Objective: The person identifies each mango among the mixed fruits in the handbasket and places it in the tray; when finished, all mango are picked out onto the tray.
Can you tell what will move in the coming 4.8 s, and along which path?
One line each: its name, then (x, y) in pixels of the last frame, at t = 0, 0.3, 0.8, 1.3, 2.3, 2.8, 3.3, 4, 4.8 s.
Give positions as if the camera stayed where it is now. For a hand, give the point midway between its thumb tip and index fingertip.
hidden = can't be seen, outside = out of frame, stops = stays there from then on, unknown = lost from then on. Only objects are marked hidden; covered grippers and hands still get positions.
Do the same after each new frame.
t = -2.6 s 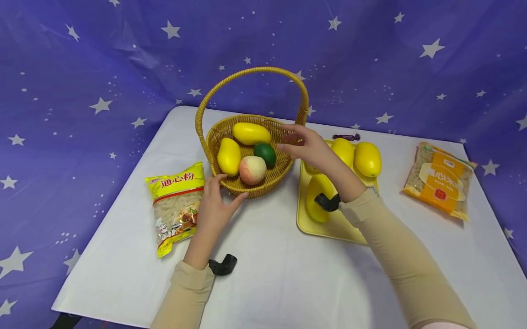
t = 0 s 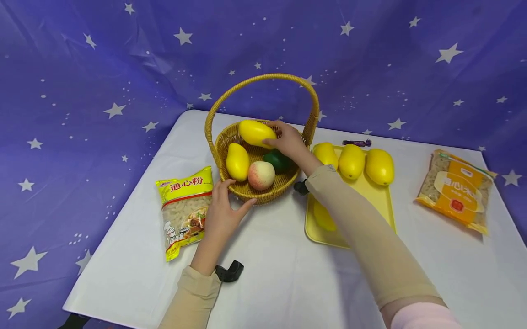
yellow mango: (258, 133) (265, 132) (314, 162) (366, 192) (362, 206) stops
right hand: (263, 132) (272, 131) (324, 163) (376, 195) (371, 209) (364, 208) (368, 210) (341, 177) (243, 144)

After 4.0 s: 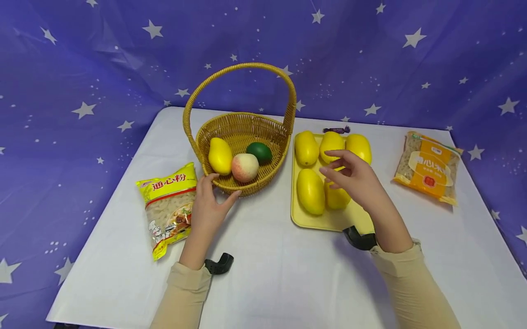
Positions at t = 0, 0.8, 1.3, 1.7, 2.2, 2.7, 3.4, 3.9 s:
yellow mango: (220, 155) (220, 155) (220, 155) (219, 155) (219, 154) (219, 154) (221, 145) (230, 134)
right hand: (321, 161) (223, 136) (218, 137) (221, 143) (217, 145) (216, 146) (219, 138) (229, 126)

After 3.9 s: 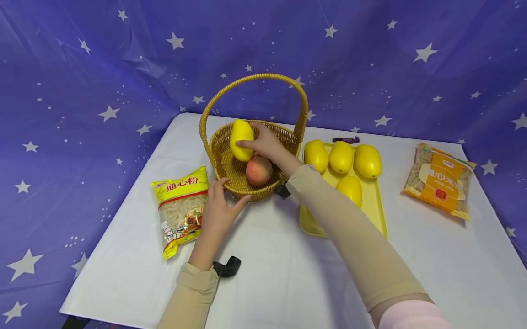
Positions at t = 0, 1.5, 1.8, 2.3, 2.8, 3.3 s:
yellow mango: (242, 140) (337, 172) (364, 182) (378, 200) (374, 201) (370, 201)
right hand: (241, 132) (343, 164) (372, 176) (386, 194) (379, 195) (373, 194)

